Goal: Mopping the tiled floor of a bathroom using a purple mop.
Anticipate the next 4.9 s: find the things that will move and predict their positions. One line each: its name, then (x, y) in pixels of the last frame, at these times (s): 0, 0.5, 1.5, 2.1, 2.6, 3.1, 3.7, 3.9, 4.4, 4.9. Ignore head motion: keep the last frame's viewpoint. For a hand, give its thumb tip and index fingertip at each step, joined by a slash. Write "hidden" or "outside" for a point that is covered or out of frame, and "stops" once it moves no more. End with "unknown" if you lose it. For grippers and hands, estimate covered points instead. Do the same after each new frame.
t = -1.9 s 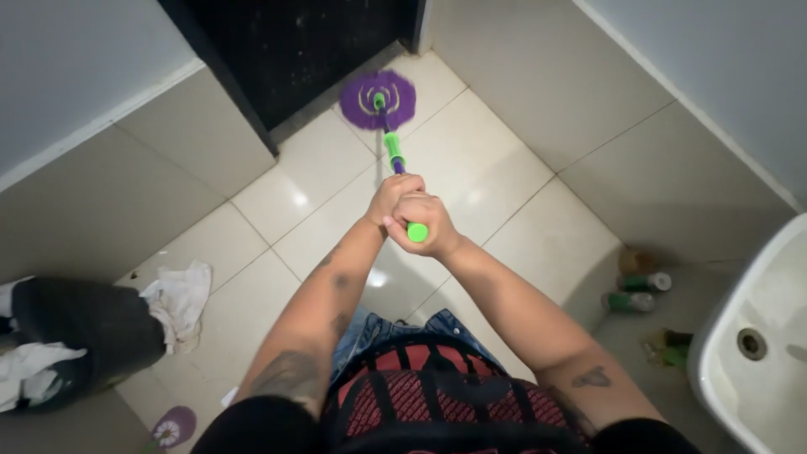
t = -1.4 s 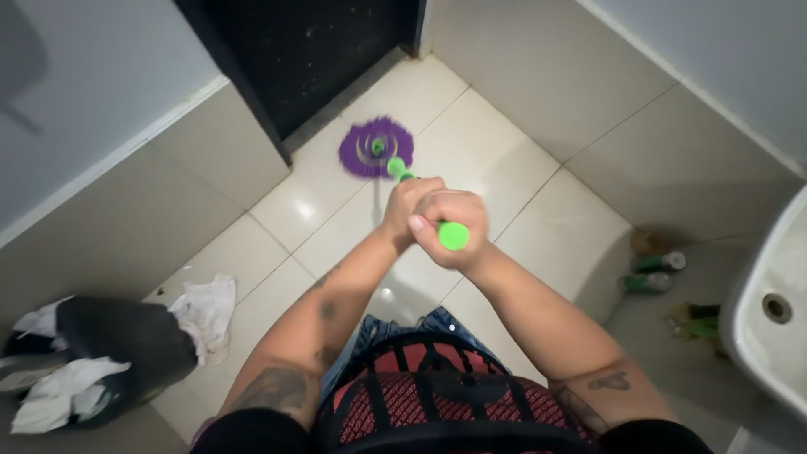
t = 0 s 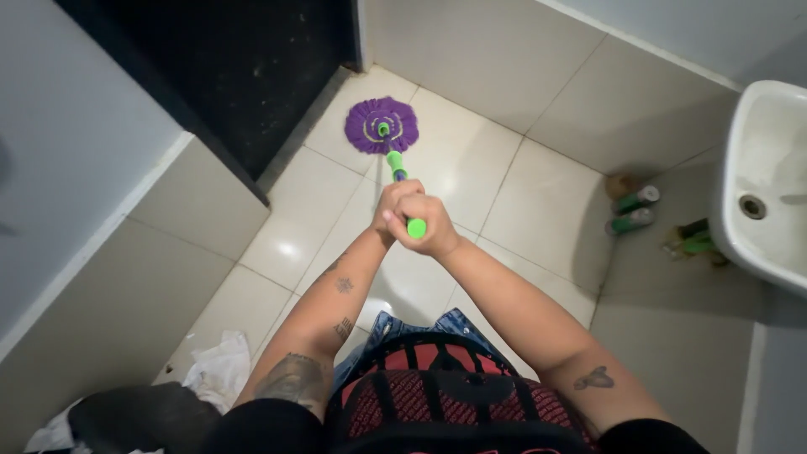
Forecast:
purple mop with green handle: (383, 127) (428, 122) (461, 132) (448, 145) (431, 153) (442, 133) (432, 141) (439, 139) (442, 142) (453, 140)
left hand: (428, 202)/(418, 201) (464, 190)/(449, 191) (512, 167)/(499, 169) (500, 151)/(493, 154) (499, 134)/(487, 136) (482, 145)/(476, 152) (499, 136)/(488, 137) (487, 158)/(475, 156) (493, 173)/(482, 176) (519, 146)/(511, 140)
right hand: (388, 215)/(408, 224) (422, 204)/(445, 215) (490, 168)/(508, 181) (479, 147)/(501, 164) (467, 123)/(492, 140) (467, 144)/(486, 159) (471, 119)/(491, 137) (465, 154)/(478, 168) (473, 178)/(494, 190) (492, 131)/(513, 146)

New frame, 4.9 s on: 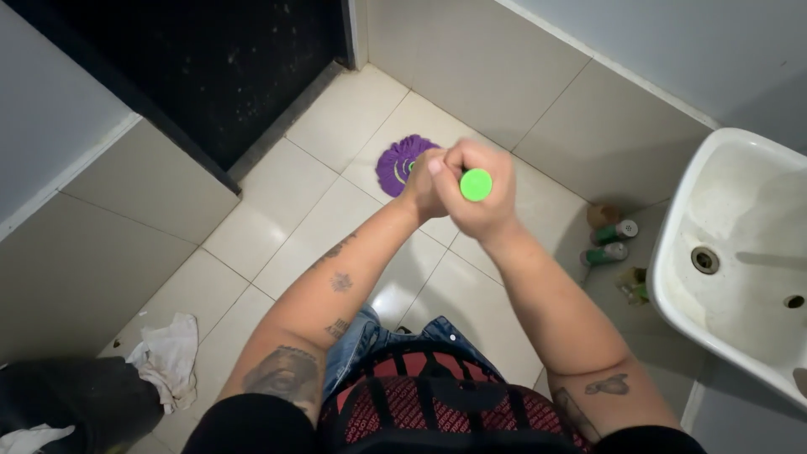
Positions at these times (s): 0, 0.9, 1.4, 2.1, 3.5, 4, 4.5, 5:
purple mop with green handle: (405, 166) (438, 134) (431, 153) (404, 117) (324, 97) (318, 98) (321, 87) (334, 105)
left hand: (475, 178)/(468, 172) (475, 195)/(479, 181) (491, 187)/(489, 174) (460, 199)/(460, 192) (411, 150)/(401, 145) (385, 157)/(375, 159) (380, 160)/(373, 160) (395, 157)/(388, 152)
right hand: (435, 163)/(455, 180) (448, 190)/(458, 197) (480, 176)/(475, 193) (437, 195)/(442, 207) (372, 143)/(385, 158) (345, 157)/(360, 166) (341, 171)/(357, 176) (363, 156)/(376, 158)

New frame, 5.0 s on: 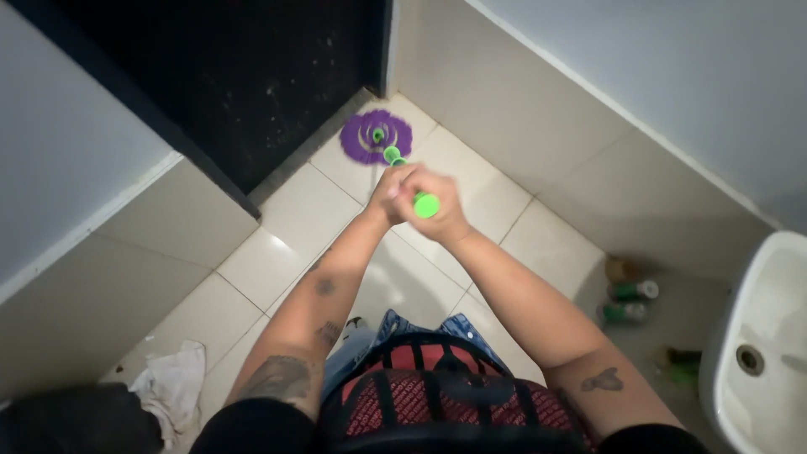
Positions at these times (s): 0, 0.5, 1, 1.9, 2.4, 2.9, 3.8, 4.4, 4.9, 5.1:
purple mop with green handle: (377, 136) (385, 189) (345, 205) (356, 140) (343, 126) (338, 130) (364, 115) (384, 128) (404, 148) (407, 189)
left hand: (428, 190)/(421, 184) (458, 194)/(448, 189) (418, 181)/(409, 178) (411, 196)/(403, 197) (398, 137)/(396, 140) (412, 168)/(410, 159) (400, 196)/(391, 194) (416, 206)/(411, 202) (427, 238)/(423, 234) (456, 246)/(452, 237)
right hand: (399, 189)/(412, 192) (424, 196)/(441, 208) (374, 197)/(400, 199) (377, 210)/(395, 217) (348, 134)/(367, 144) (362, 156)/(378, 169) (350, 185)/(359, 196) (378, 202)/(384, 206) (386, 239)/(393, 247) (406, 229)/(418, 244)

